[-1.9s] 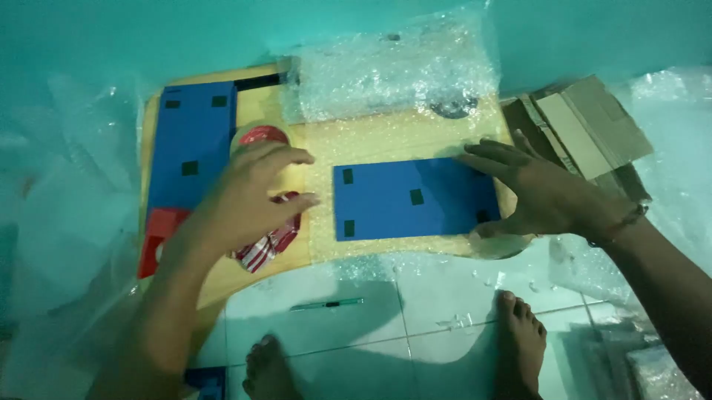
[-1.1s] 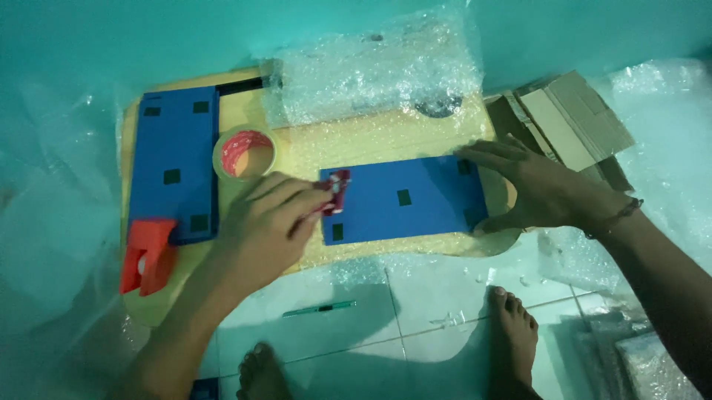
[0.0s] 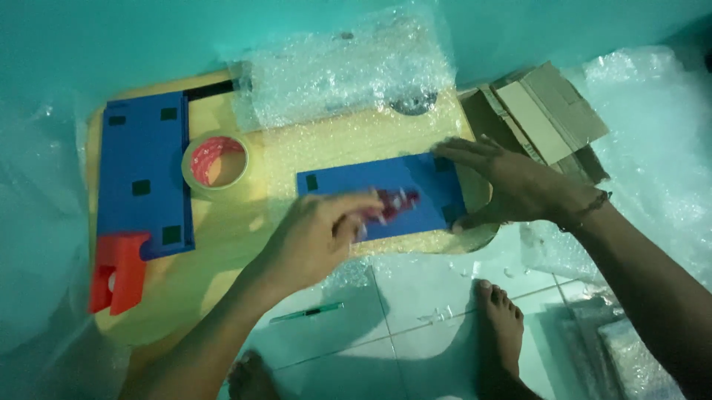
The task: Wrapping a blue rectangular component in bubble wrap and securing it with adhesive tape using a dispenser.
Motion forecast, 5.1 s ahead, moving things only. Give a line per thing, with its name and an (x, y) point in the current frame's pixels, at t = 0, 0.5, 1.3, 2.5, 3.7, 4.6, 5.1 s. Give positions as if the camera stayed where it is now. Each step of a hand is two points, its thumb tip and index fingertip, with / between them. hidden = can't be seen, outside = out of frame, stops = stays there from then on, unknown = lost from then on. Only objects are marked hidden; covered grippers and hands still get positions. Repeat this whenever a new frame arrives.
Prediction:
red and white checked cloth: (384, 206) (402, 232) (443, 230) (452, 167) (356, 221) (367, 184) (372, 199)
left hand: (352, 220)/(388, 204) (391, 260)/(416, 240) (412, 223)/(447, 222) (430, 176)/(463, 174) (334, 243)/(365, 241) (355, 202)/(387, 196) (350, 225)/(385, 216)
right hand: (460, 232)/(434, 153) (463, 233)/(435, 152) (465, 230)/(442, 143) (474, 229)/(460, 140) stops

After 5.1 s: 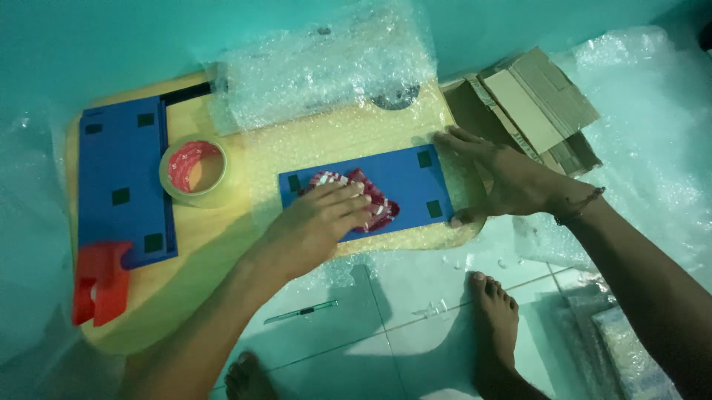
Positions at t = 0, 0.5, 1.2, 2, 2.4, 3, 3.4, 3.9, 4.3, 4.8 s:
red and white checked cloth: (354, 199) (324, 196) (335, 217) (423, 179) (426, 157) (339, 175) (320, 214) (392, 219) (418, 173) (405, 193)
left hand: (334, 226)/(368, 216) (310, 231)/(339, 209) (306, 247)/(337, 225) (423, 201)/(455, 187) (417, 173)/(446, 169) (318, 197)/(349, 186) (309, 239)/(335, 226) (385, 244)/(411, 236) (395, 191)/(432, 181) (399, 218)/(423, 210)
right hand: (462, 225)/(439, 140) (461, 226)/(437, 139) (460, 225)/(437, 140) (455, 227)/(438, 133) stops

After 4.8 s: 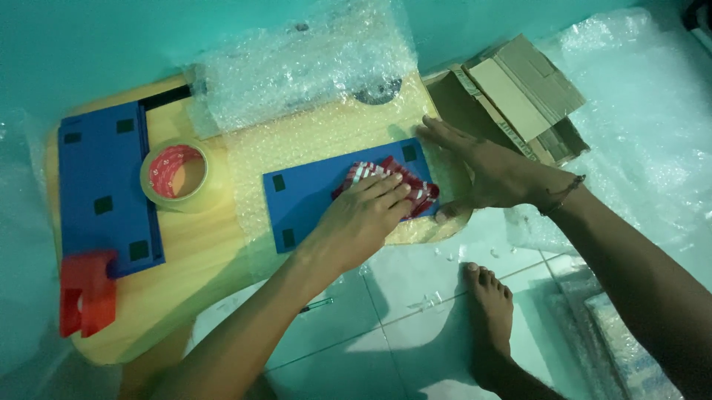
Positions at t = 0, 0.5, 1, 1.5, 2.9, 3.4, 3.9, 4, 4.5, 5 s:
red and white checked cloth: (387, 187) (301, 204) (209, 221) (178, 231) (136, 265) stops
red tape dispenser: (88, 293) (88, 293) (88, 293) (88, 293) (82, 278) (236, 299) (289, 347) (293, 348) (312, 262) (309, 263)
left hand: (386, 212)/(409, 204) (270, 213)/(309, 206) (202, 239)/(229, 216) (170, 251)/(186, 225) (93, 313)/(54, 228) (237, 340)/(209, 253) (271, 350)/(324, 271) (277, 347)/(328, 280) (302, 301)/(291, 244) (301, 290)/(303, 245)
right hand: (442, 222)/(421, 122) (435, 212)/(416, 136) (437, 204)/(412, 142) (439, 182)/(428, 153) (397, 243)/(380, 210) (318, 285)/(296, 248) (351, 316)/(292, 313) (351, 321)/(319, 309) (359, 276)/(341, 242) (341, 281)/(342, 261)

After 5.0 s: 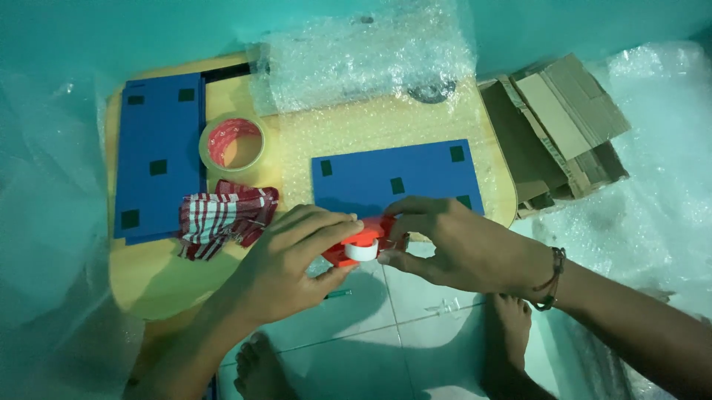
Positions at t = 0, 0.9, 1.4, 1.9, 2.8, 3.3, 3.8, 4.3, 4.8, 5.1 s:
red tape dispenser: (362, 241) (347, 231) (345, 231) (347, 235) (348, 236) (346, 235) (353, 238) (354, 240) (355, 247) (356, 249)
left hand: (347, 267)/(359, 223) (314, 254)/(331, 210) (311, 261)/(326, 205) (308, 265)/(325, 205) (315, 262)/(329, 206) (312, 258)/(325, 203) (319, 261)/(329, 203) (322, 263)/(330, 205) (326, 270)/(330, 215) (324, 274)/(331, 219)
right hand: (391, 263)/(391, 245) (403, 249)/(404, 254) (409, 253)/(419, 254) (409, 256)/(427, 256) (410, 263)/(432, 261) (406, 256)/(430, 261) (409, 259)/(434, 259) (413, 258)/(430, 260) (413, 263)/(432, 265) (415, 265)/(431, 269)

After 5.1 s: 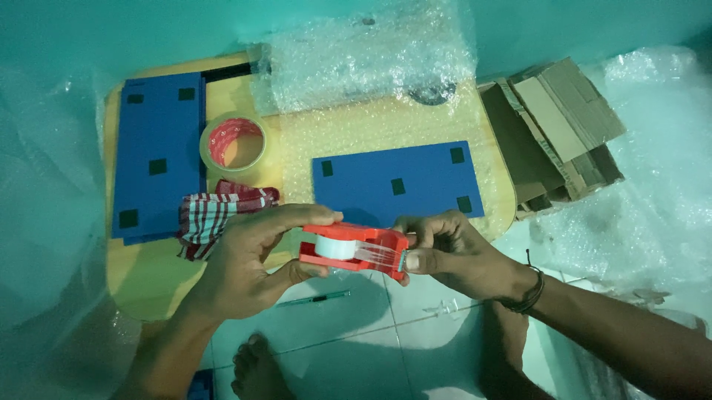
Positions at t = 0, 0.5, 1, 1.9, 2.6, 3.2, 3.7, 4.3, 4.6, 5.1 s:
red tape dispenser: (355, 249) (350, 254) (239, 206) (162, 248) (157, 265) stops
piece of clear tape: hidden (409, 257) (423, 234) (409, 200) (385, 222) (392, 208) (366, 233) (307, 212) hidden hidden
left hand: (322, 274)/(329, 218) (319, 275)/(324, 219) (220, 244)/(204, 182) (143, 277)/(140, 235) (133, 303)/(127, 253) (159, 299)/(142, 245) (360, 268)/(344, 207) (305, 227)/(298, 222) (296, 251)/(284, 236) (304, 247)/(289, 224)
right hand: (413, 264)/(429, 268) (420, 260)/(440, 260) (444, 247)/(442, 250) (422, 224)/(409, 210) (410, 254)/(402, 155) (410, 238)/(417, 164) (401, 253)/(391, 192) (403, 255)/(411, 197) (375, 267)/(369, 235) (373, 234)/(368, 217)

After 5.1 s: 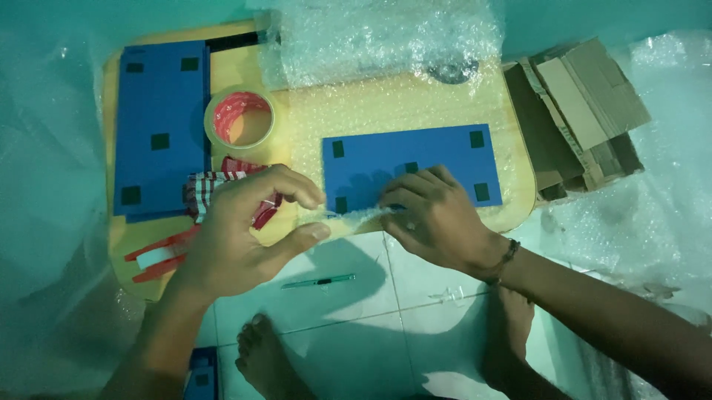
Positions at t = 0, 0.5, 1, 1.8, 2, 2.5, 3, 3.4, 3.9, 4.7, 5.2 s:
piece of clear tape: hidden hidden hidden hidden (329, 190) (328, 174) (326, 169) (322, 164) stops
left hand: (323, 234)/(308, 209) (342, 222)/(324, 176) (328, 205)/(311, 168) (335, 208)/(325, 189) (336, 207)/(327, 192) (331, 203)/(322, 179) (332, 196)/(323, 177) (330, 190)/(322, 175) (336, 187)/(327, 176) (336, 195)/(321, 168) (336, 188)/(326, 171)
right hand: (389, 221)/(384, 203) (387, 216)/(388, 202) (350, 193)/(350, 193) (351, 186)/(360, 195) (357, 182)/(358, 184) (388, 278)/(387, 269) (408, 280)/(404, 273) (436, 249)/(432, 244) (514, 253)/(493, 235) (495, 250)/(493, 246) (489, 245)/(502, 237)

